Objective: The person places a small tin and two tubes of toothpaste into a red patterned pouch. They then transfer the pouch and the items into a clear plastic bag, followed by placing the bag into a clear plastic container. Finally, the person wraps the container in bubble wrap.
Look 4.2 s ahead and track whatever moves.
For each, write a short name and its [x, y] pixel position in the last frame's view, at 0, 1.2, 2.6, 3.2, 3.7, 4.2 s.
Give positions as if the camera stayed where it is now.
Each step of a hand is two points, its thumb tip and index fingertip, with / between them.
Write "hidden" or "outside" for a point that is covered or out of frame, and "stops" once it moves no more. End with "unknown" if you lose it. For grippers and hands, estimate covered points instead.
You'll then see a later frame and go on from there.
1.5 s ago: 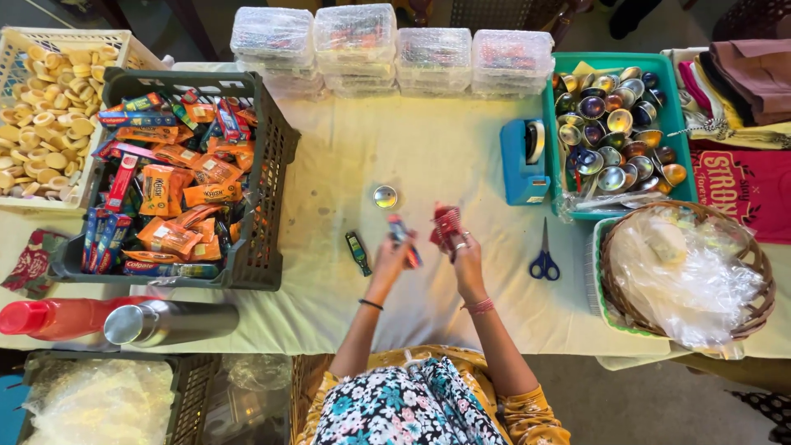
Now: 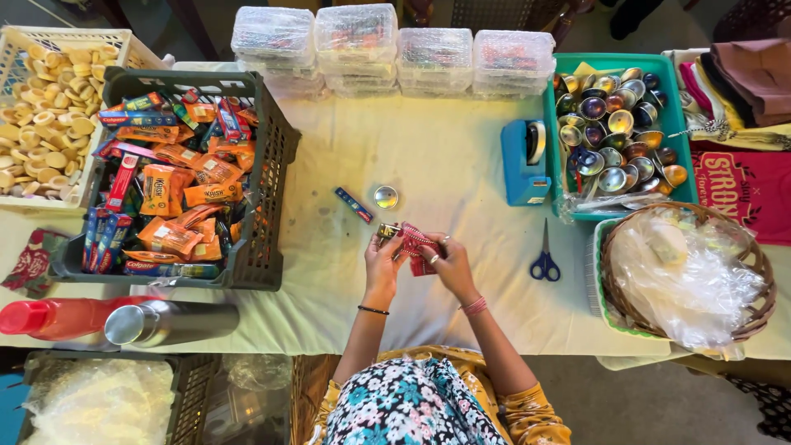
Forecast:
red patterned cloth: [419, 246] [437, 234] [474, 247] [449, 243] [441, 244] [440, 237]
small dark green bottle: [391, 234] [434, 253] [456, 268] [439, 270] [427, 265] [432, 263]
left hand: [398, 236]/[393, 228] [437, 260]/[424, 249] [449, 282]/[446, 267] [443, 275]/[436, 267] [431, 269]/[431, 257] [439, 268]/[432, 254]
right hand: [424, 247]/[423, 235] [449, 238]/[454, 218] [487, 223]/[471, 222] [458, 227]/[461, 218] [456, 233]/[449, 224] [456, 231]/[451, 223]

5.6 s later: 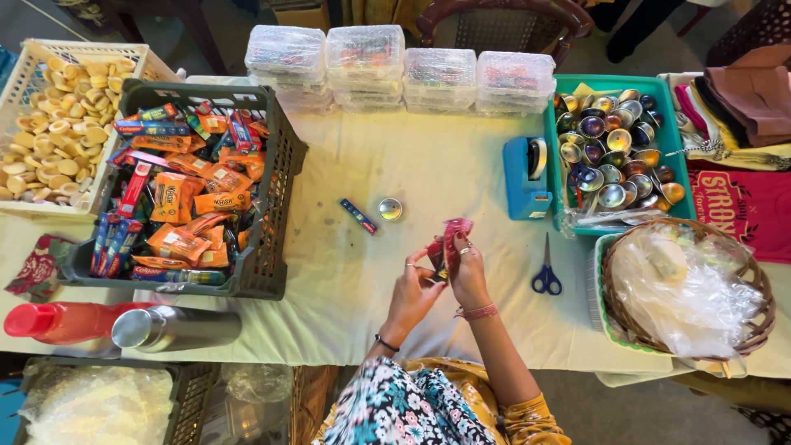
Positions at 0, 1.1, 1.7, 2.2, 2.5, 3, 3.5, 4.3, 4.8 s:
red patterned cloth: [455, 241] [433, 250] [414, 255] [448, 240] [454, 235] [451, 242] [446, 238] [435, 244] [475, 245]
small dark green bottle: [439, 261] [420, 269] [405, 236] [426, 262] [426, 263] [435, 277] [433, 270] [427, 268] [467, 274]
left hand: [442, 280]/[421, 247] [426, 280]/[404, 241] [426, 280]/[389, 226] [424, 271]/[420, 255] [425, 269]/[424, 258] [441, 283]/[434, 270] [438, 276]/[433, 266] [441, 275]/[431, 264] [450, 288]/[454, 282]
right hand: [454, 240]/[441, 236] [435, 253]/[429, 244] [428, 260]/[413, 263] [455, 246]/[446, 249] [460, 244]/[457, 237] [455, 253]/[456, 235] [444, 256]/[438, 244] [446, 250]/[450, 235] [490, 242]/[478, 252]

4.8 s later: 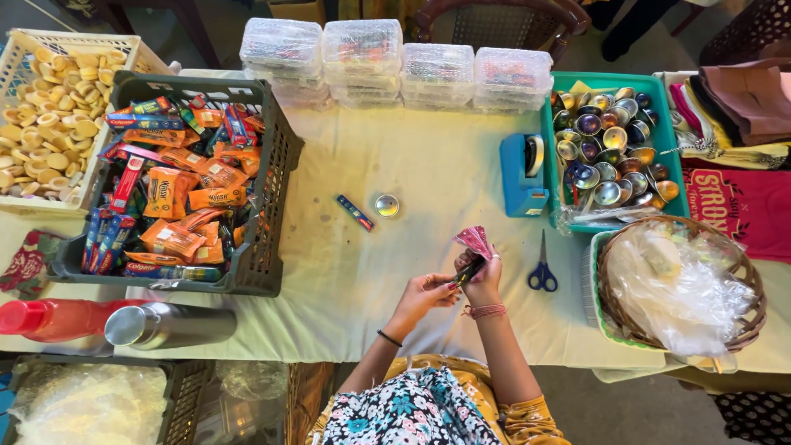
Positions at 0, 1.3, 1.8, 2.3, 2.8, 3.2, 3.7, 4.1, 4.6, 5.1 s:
red patterned cloth: [475, 244] [458, 251] [461, 245] [470, 247] [424, 265] [439, 266] [456, 251] [424, 243] [440, 246] [426, 250]
small dark green bottle: [466, 272] [443, 282] [445, 277] [452, 278] [416, 241] [414, 258] [447, 276] [416, 269] [432, 273] [424, 232]
left hand: [450, 285]/[453, 280] [453, 287]/[449, 281] [447, 289]/[440, 284] [456, 295]/[443, 281] [436, 286]/[408, 225] [417, 269]/[417, 243] [442, 282]/[442, 292] [412, 261]/[421, 269] [427, 276]/[435, 267] [430, 267]/[433, 273]
right hand: [489, 240]/[477, 250] [475, 243]/[471, 235] [467, 248]/[459, 238] [475, 243]/[465, 237] [432, 261]/[420, 257] [441, 255]/[431, 262] [473, 241]/[464, 246] [423, 262]/[413, 248] [445, 248]/[452, 225] [442, 253]/[428, 252]

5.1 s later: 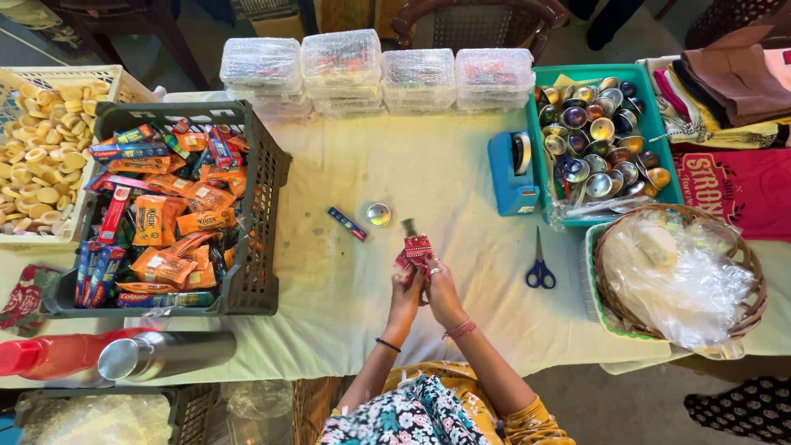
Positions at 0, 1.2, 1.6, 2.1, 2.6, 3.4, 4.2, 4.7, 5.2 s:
red patterned cloth: [415, 253] [469, 254] [502, 255] [505, 241] [487, 241] stops
small dark green bottle: [412, 235] [366, 240] [363, 244] [364, 238] stops
small clear plastic bag: hidden hidden hidden hidden hidden hidden hidden [668, 284] [465, 259]
left hand: [421, 270]/[424, 276] [380, 251]/[373, 250] [367, 267]/[357, 263] [382, 317]/[371, 293] [383, 324]/[376, 301] [405, 304]/[406, 293] [407, 316]/[409, 305] [491, 295]/[498, 286] [432, 255]/[442, 258]
right hand: [431, 255]/[417, 255] [473, 252]/[475, 247] [500, 260]/[509, 253] [478, 270]/[511, 245] [657, 244]/[702, 236] [638, 254]/[646, 252] [634, 257]/[641, 250] [643, 279]/[647, 282] [488, 305]/[478, 292]

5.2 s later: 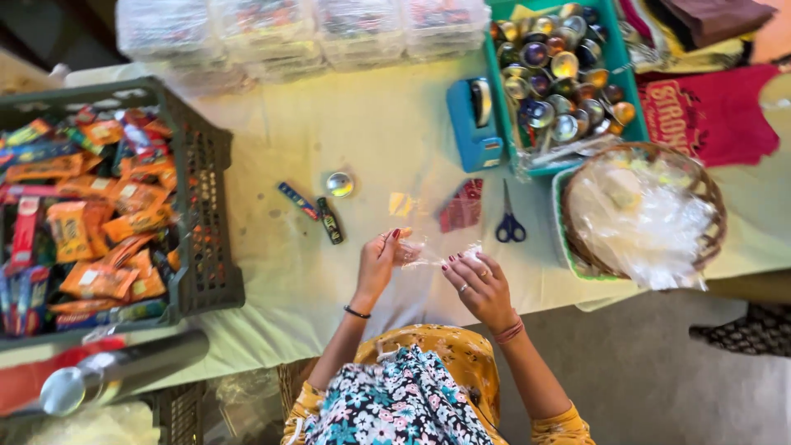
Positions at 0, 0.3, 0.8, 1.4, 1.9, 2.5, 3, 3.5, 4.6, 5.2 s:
small dark green bottle: [330, 221] [330, 221] [330, 221] [334, 216] [380, 178] [337, 229] [340, 269] [291, 273] [345, 275] [342, 277]
small red and blue toothpaste box: [299, 201] [299, 201] [299, 201] [299, 201] [299, 201] [299, 201] [299, 201] [291, 201] [370, 187] [374, 198]
small clear plastic bag: [430, 232] [384, 237] [360, 258] [322, 254] [358, 254] [352, 274] [358, 262] [310, 255] [362, 258] [360, 262]
left hand: [396, 232]/[408, 232] [339, 236]/[352, 250] [337, 248]/[348, 243] [299, 254]/[305, 250] [348, 253]/[348, 254] [349, 256]/[358, 248] [345, 244]/[355, 237] [288, 242]/[296, 234] [357, 245]/[361, 233] [350, 249]/[353, 232]
right hand: [457, 278]/[445, 266] [426, 250]/[420, 247] [392, 254]/[393, 251] [341, 226]/[342, 215] [379, 187]/[408, 146] [339, 224]/[340, 193] [343, 216]/[338, 213] [315, 200]/[311, 199] [399, 182]/[403, 162] [404, 187]/[400, 168]

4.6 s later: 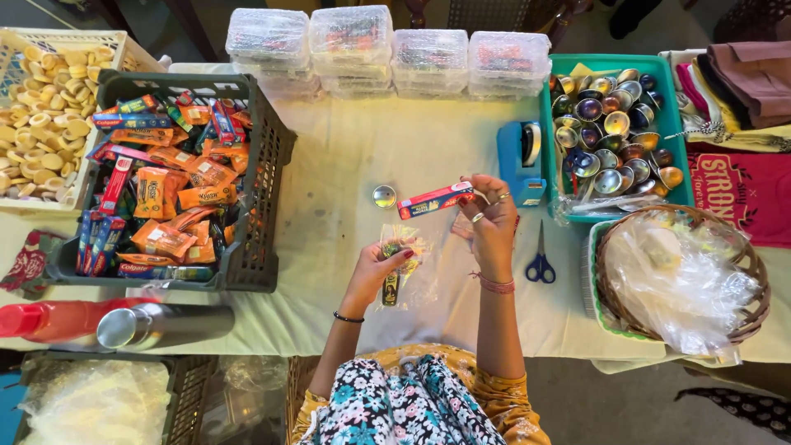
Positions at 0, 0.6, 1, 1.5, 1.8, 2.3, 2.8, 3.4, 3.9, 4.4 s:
small dark green bottle: [391, 279] [388, 281] [393, 284] [397, 288] [389, 282] [384, 283] [374, 277] [397, 290] [387, 292] [389, 280]
small red and blue toothpaste box: [435, 200] [436, 211] [434, 234] [417, 251] [405, 276] [398, 283] [389, 277] [410, 292] [401, 292] [403, 280]
small round shiny metal tin: [384, 197] [384, 197] [384, 197] [384, 197] [384, 197] [384, 197] [412, 220] [422, 215] [422, 243] [420, 246]
left hand: [406, 253]/[412, 243] [401, 255]/[406, 240] [409, 257]/[417, 241] [405, 252]/[418, 243] [392, 245]/[403, 238] [394, 262]/[392, 246] [389, 259]/[385, 242] [417, 274]/[416, 251] [408, 274]/[406, 252] [406, 257]/[407, 238]
right hand: [463, 200]/[471, 182] [466, 206]/[466, 188] [462, 214]/[457, 199] [429, 228]/[429, 220] [417, 228]/[409, 233] [403, 199]/[407, 199] [410, 228]/[402, 221] [431, 222]/[427, 199] [430, 246]/[412, 231] [414, 241]/[410, 230]

